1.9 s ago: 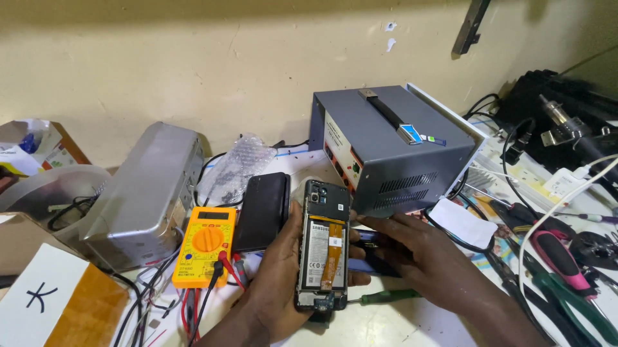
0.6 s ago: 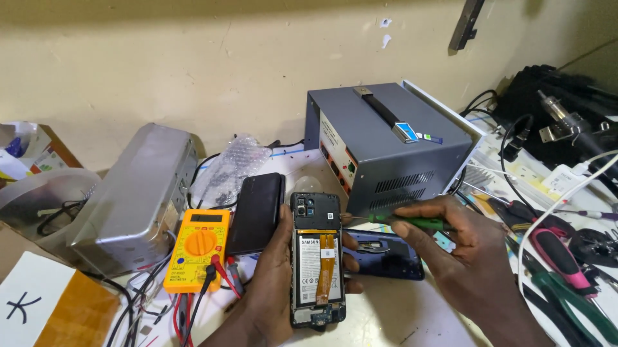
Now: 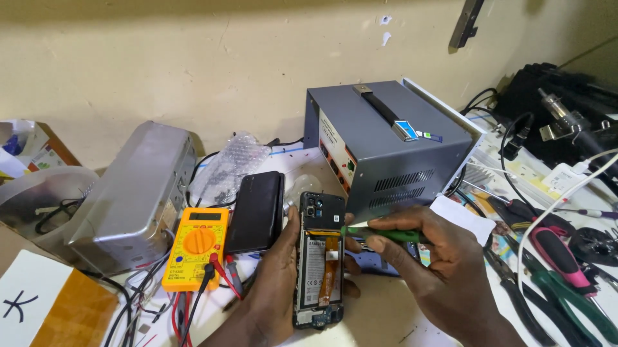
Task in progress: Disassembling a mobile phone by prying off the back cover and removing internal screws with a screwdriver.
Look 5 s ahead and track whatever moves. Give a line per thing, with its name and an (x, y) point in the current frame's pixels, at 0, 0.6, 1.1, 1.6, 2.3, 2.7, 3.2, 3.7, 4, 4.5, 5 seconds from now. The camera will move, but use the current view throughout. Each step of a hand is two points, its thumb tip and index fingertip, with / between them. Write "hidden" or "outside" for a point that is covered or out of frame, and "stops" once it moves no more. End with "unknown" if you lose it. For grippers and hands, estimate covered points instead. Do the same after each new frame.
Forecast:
opened Samsung phone with exposed battery: (320, 260) (329, 268) (328, 265) (331, 266) (307, 254) (314, 258) (327, 266) (327, 268) (330, 270) (335, 273) (335, 277)
small green screwdriver: (375, 234) (384, 224) (384, 213) (385, 213) (404, 218) (417, 207) (397, 217) (387, 226) (391, 222) (396, 210) (394, 210)
left hand: (291, 205)/(354, 217) (305, 214)/(358, 257) (305, 212)/(358, 255) (305, 211)/(356, 255) (266, 208)/(328, 207) (277, 208)/(336, 216) (301, 209)/(373, 236) (307, 212)/(376, 237) (314, 209)/(367, 244) (322, 216)/(337, 195) (319, 216)/(343, 200)
right hand: (374, 243)/(374, 225) (368, 246)/(370, 211) (393, 226)/(384, 205) (386, 225)/(382, 208) (403, 225)/(403, 214) (418, 208)/(418, 201) (391, 221)/(397, 206) (384, 229)/(389, 216) (384, 227)/(386, 215) (400, 223)/(395, 199) (391, 226)/(392, 199)

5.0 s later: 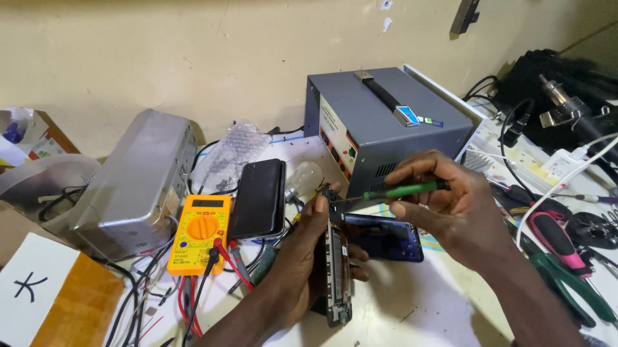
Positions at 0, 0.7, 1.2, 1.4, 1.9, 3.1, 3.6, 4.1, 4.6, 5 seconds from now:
opened Samsung phone with exposed battery: (336, 258) (318, 248) (311, 245) (316, 248) (326, 251) (331, 255) (329, 254) (316, 248) (321, 251) (326, 253)
small green screwdriver: (394, 193) (404, 197) (417, 195) (412, 188) (381, 210) (386, 205) (382, 203) (397, 202) (376, 207) (378, 205)
left hand: (320, 199)/(343, 185) (285, 196)/(347, 206) (277, 195)/(336, 197) (289, 196)/(347, 210) (305, 196)/(363, 211) (310, 198)/(363, 228) (307, 196)/(363, 227) (288, 195)/(346, 203) (299, 194)/(352, 212) (308, 198)/(356, 223)
right hand: (391, 208)/(392, 183) (405, 204)/(405, 193) (417, 201)/(416, 191) (414, 190)/(410, 182) (374, 212)/(372, 202) (388, 197)/(384, 203) (383, 200)/(377, 191) (402, 197)/(393, 198) (372, 215)/(370, 202) (383, 210)/(372, 209)

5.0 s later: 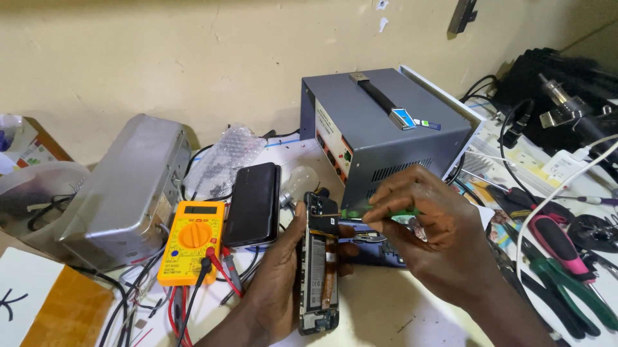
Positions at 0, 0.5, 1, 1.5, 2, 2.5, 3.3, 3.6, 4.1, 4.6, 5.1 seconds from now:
opened Samsung phone with exposed battery: (321, 263) (325, 265) (326, 266) (324, 266) (306, 258) (309, 261) (314, 265) (319, 268) (319, 269) (327, 274) (319, 271)
small green screwdriver: (373, 214) (378, 207) (379, 206) (381, 207) (400, 213) (399, 216) (406, 201) (409, 208) (405, 208) (388, 205) (391, 198)
left hand: (301, 207)/(352, 231) (304, 206)/(350, 231) (305, 205)/(353, 223) (302, 206)/(350, 231) (269, 205)/(326, 201) (280, 205)/(335, 208) (288, 202)/(355, 223) (295, 204)/(357, 216) (297, 204)/(356, 215) (309, 207)/(359, 233) (298, 205)/(353, 235)
right hand: (378, 219)/(366, 219) (382, 196)/(369, 199) (376, 220)/(376, 195) (379, 215)/(378, 202) (398, 219)/(398, 209) (397, 222)/(399, 214) (400, 206)/(400, 196) (404, 206)/(407, 205) (399, 207)/(401, 205) (382, 213)/(372, 195) (395, 202)/(396, 192)

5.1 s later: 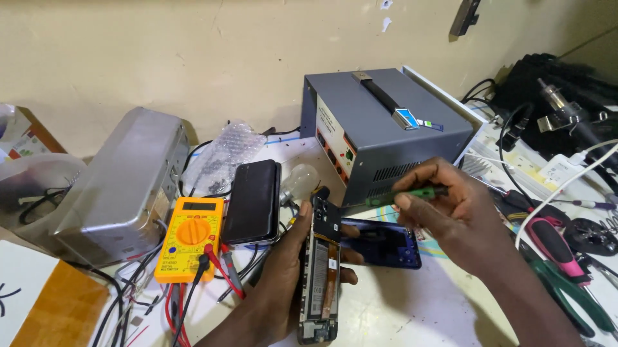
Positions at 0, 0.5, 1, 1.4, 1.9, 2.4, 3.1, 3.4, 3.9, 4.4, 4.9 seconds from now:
opened Samsung phone with exposed battery: (322, 270) (323, 270) (324, 269) (320, 266) (305, 260) (309, 262) stops
small green screwdriver: (395, 198) (397, 198) (395, 203) (399, 204) (404, 210) (410, 198) (418, 216) (404, 218) (398, 228) (399, 201) (395, 202)
left hand: (302, 203)/(357, 234) (304, 204)/(357, 234) (304, 203)/(355, 232) (297, 200)/(353, 229) (276, 200)/(327, 193) (284, 200)/(339, 211) (285, 200)/(343, 213) (285, 200)/(338, 213) (283, 202)/(335, 214) (284, 198)/(343, 207) (286, 199)/(342, 208)
right hand: (400, 201)/(400, 192) (398, 203)/(398, 199) (397, 203)/(394, 203) (396, 213)/(398, 201) (403, 212)/(404, 207) (410, 197)/(409, 192) (431, 228)/(410, 210) (418, 219)/(405, 210) (407, 236)/(386, 221) (397, 207)/(392, 193) (394, 207)/(386, 195)

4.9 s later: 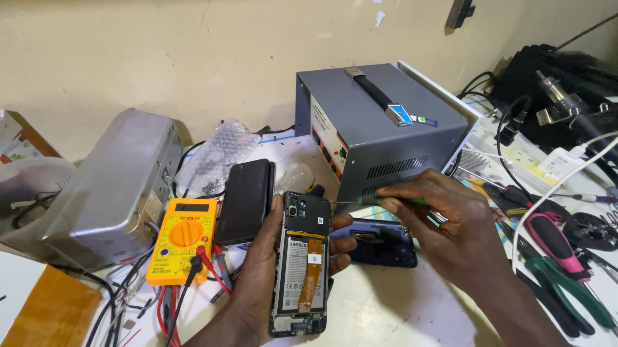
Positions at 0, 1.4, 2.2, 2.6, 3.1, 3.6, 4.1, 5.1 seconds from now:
left hand: (276, 199)/(334, 207) (290, 199)/(351, 225) (272, 202)/(328, 206) (253, 199)/(316, 195) (268, 198)/(331, 206) (275, 197)/(338, 210) (274, 197)/(335, 208) (298, 199)/(329, 218)
right hand: (385, 205)/(378, 193) (390, 193)/(391, 197) (391, 209)/(396, 193) (395, 214)/(398, 201) (394, 197)/(394, 188) (383, 204)/(382, 194) (388, 202)/(386, 192) (380, 208)/(379, 200)

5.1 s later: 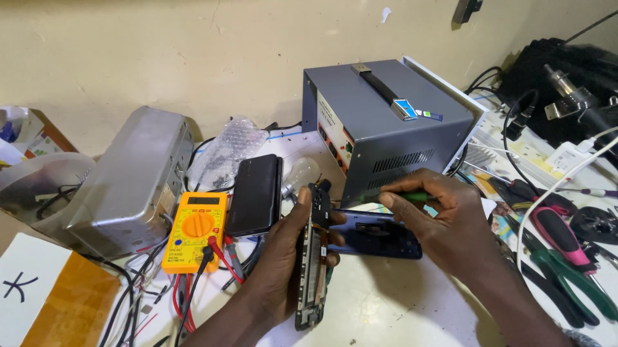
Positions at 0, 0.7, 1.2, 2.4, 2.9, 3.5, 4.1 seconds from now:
opened Samsung phone with exposed battery: (315, 257) (318, 259) (306, 255) (307, 255) (306, 255) (319, 274) (303, 255)
small green screwdriver: (389, 198) (391, 200) (392, 199) (390, 198) (400, 194) (389, 205) (405, 185)
left hand: (305, 190)/(335, 210) (324, 193)/(333, 212) (301, 185)/(336, 207) (299, 184)/(334, 208) (299, 184)/(337, 206) (373, 240)/(352, 224) (297, 190)/(343, 207)
right hand: (384, 200)/(383, 193) (385, 200)/(383, 195) (386, 200)/(388, 197) (381, 213)/(383, 181) (396, 204)/(397, 191) (383, 210)/(383, 201) (402, 192)/(403, 178)

